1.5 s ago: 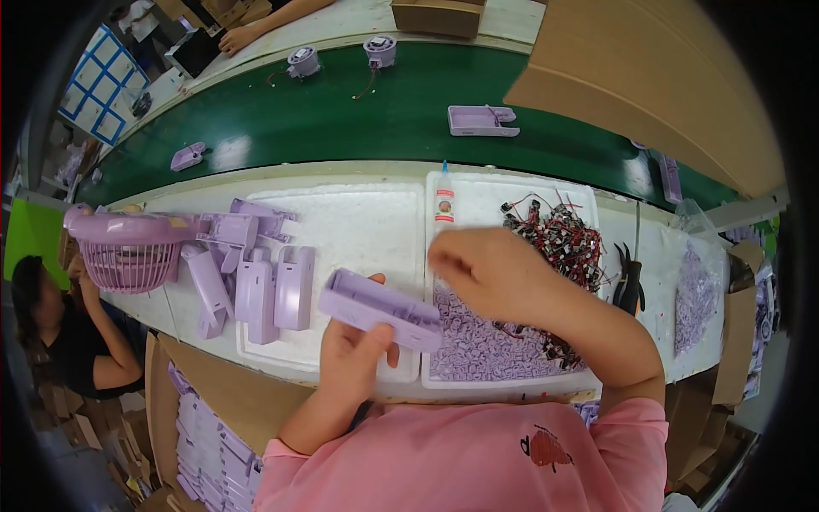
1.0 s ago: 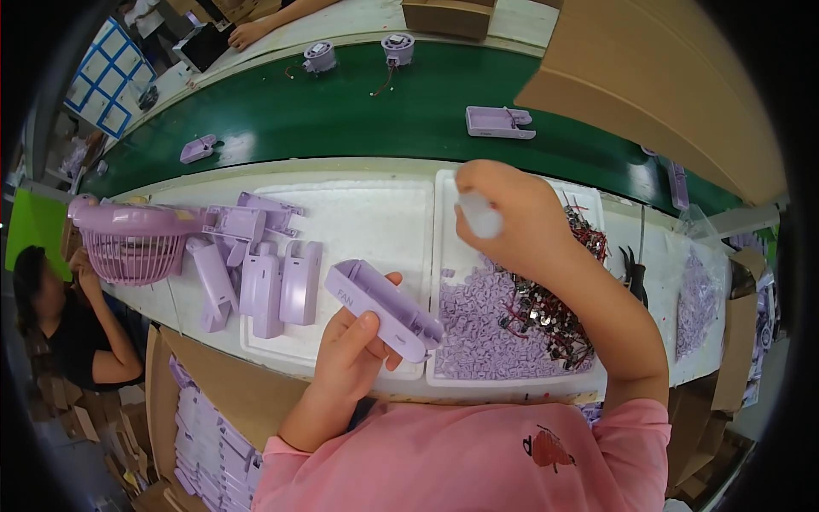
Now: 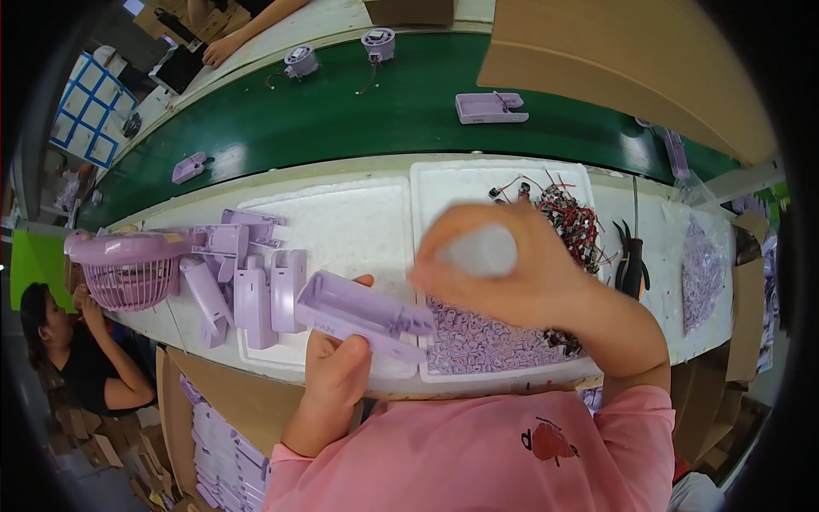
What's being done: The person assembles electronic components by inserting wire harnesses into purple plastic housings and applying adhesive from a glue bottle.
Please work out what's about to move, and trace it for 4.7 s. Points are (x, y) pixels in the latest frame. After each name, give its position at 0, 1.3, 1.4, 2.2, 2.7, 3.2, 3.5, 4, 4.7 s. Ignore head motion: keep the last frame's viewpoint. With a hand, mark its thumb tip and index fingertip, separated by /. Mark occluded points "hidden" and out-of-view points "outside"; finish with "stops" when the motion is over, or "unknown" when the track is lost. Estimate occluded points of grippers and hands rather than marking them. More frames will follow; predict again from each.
purple plastic fan housing: (365, 316) (412, 326) (413, 324) (399, 318) (392, 310) (389, 300) stops
white glue bottle with blue tip: (476, 252) (452, 188) stops
red and black wire harness: hidden (492, 324) (486, 319) hidden hidden (396, 265) (396, 265) (395, 266) hidden
left hand: (354, 332)/(351, 274) (373, 317)/(383, 307) (377, 316)/(386, 306) (388, 316)/(397, 274) (384, 310)/(396, 269) (380, 296)/(394, 257) (388, 292)/(394, 256) (378, 290)/(392, 256) (389, 297)/(397, 263)
right hand: (424, 274)/(433, 257) (500, 324)/(499, 318) (493, 328)/(491, 322) (428, 290)/(422, 289) (422, 294)/(418, 282) (424, 289)/(419, 268) (420, 296)/(412, 278) (414, 271)/(413, 261) (414, 295)/(403, 279)

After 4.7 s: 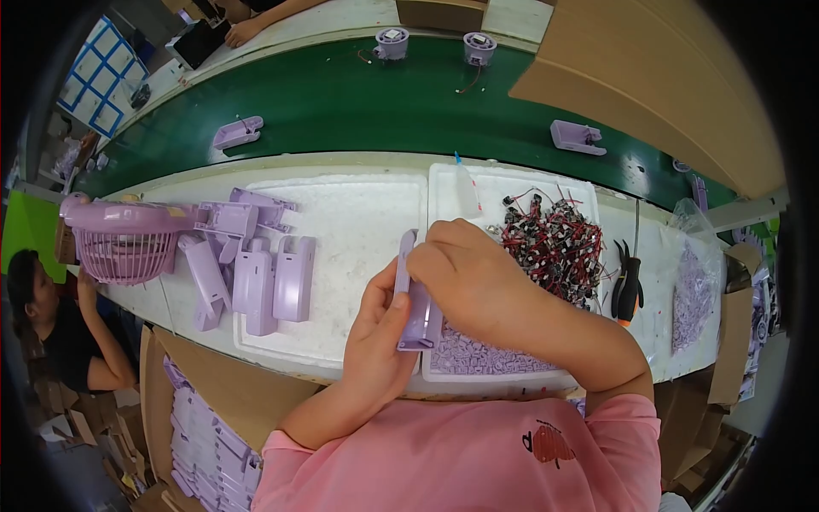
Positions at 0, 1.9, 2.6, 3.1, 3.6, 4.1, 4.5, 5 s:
purple plastic fan housing: (415, 293) (591, 145) stops
purple plastic fan housing: (228, 219) (214, 213) (412, 314) (429, 348) (429, 342) (436, 337) (435, 337) (429, 340)
left hand: (400, 292)/(408, 260) (202, 238)/(196, 201) (395, 341)/(378, 259) (408, 364)/(417, 287) (404, 363)/(417, 290) (450, 365)/(428, 292) (440, 357)/(425, 290) (436, 357)/(417, 291)
right hand: (426, 292)/(419, 275) (499, 270)/(500, 254) (450, 269)/(453, 262) (442, 298)/(443, 283) (459, 296)/(456, 286) (440, 323)/(446, 301) (433, 323)/(436, 299) (430, 326)/(435, 311)

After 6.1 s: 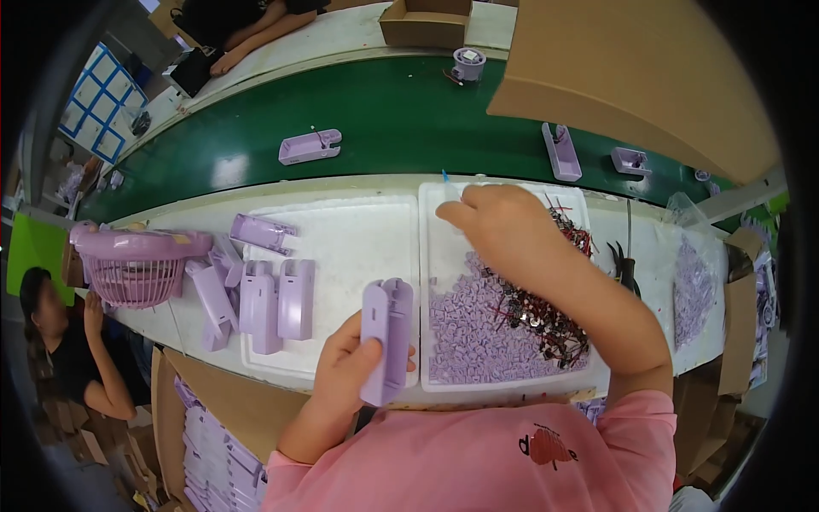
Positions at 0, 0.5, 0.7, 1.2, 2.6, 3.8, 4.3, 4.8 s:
white glue bottle with blue tip: (452, 198) (489, 221) (516, 290) (494, 311) (457, 211) (457, 211) (458, 200) (483, 295)
purple plastic fan housing: (385, 340) (381, 341) (391, 344) (399, 349) (358, 319) (374, 334) (374, 313) (366, 323)
left hand: (375, 339)/(393, 309) (350, 331)/(393, 317) (363, 333)/(402, 315) (383, 346)/(410, 311) (352, 353)/(374, 282) (413, 358)/(380, 291) (357, 319)/(383, 290) (347, 339)/(374, 288)
right hand: (468, 230)/(455, 218) (467, 233)/(464, 214) (477, 291)/(460, 278) (443, 327)/(443, 301) (450, 288)/(453, 286) (422, 318)/(430, 299) (474, 220)/(463, 214) (435, 330)/(430, 306)

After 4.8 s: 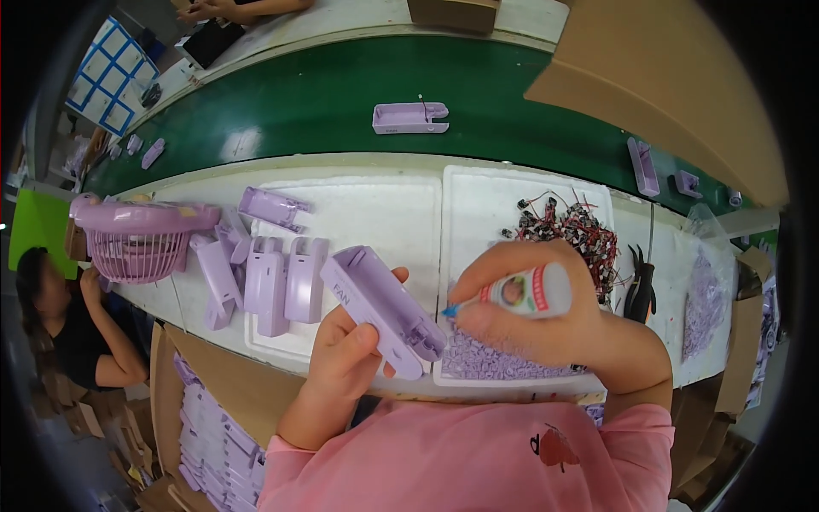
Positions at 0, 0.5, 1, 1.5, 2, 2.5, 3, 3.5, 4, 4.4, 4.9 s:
white glue bottle with blue tip: (522, 293) (497, 308) (479, 198) (464, 208) stops
purple plastic fan housing: (383, 311) (382, 314) (387, 300) (402, 293) (442, 295) (438, 304) (438, 310) (431, 300) (419, 275) (405, 123) (418, 123)
purple plastic fan housing: (273, 209) (273, 209) (273, 209) (273, 209) (273, 209) (273, 209) (273, 209) (273, 209) (273, 209) (273, 209) (299, 212)
red and black wire harness: hidden hidden hidden (522, 312) (462, 326) (463, 280) (451, 282) (428, 191) (413, 137) (404, 109) (406, 110)
left hand: (362, 327)/(392, 273) (362, 332)/(393, 275) (397, 329)/(370, 260) (388, 339)/(386, 266) (442, 337)/(448, 322) (421, 319)/(427, 281) (411, 308)/(425, 269) (414, 300)/(419, 260) (379, 271)/(405, 245) (259, 227)/(271, 185) (315, 234)/(292, 194)
right hand: (462, 325)/(457, 299) (439, 348)/(438, 319) (485, 200)/(471, 186) (529, 316)/(534, 308) (471, 329)/(472, 316) (480, 308)/(478, 299) (458, 287)/(456, 281) (452, 282)/(443, 270) (432, 333)/(431, 315) (413, 151)/(416, 142) (482, 273)/(488, 268)

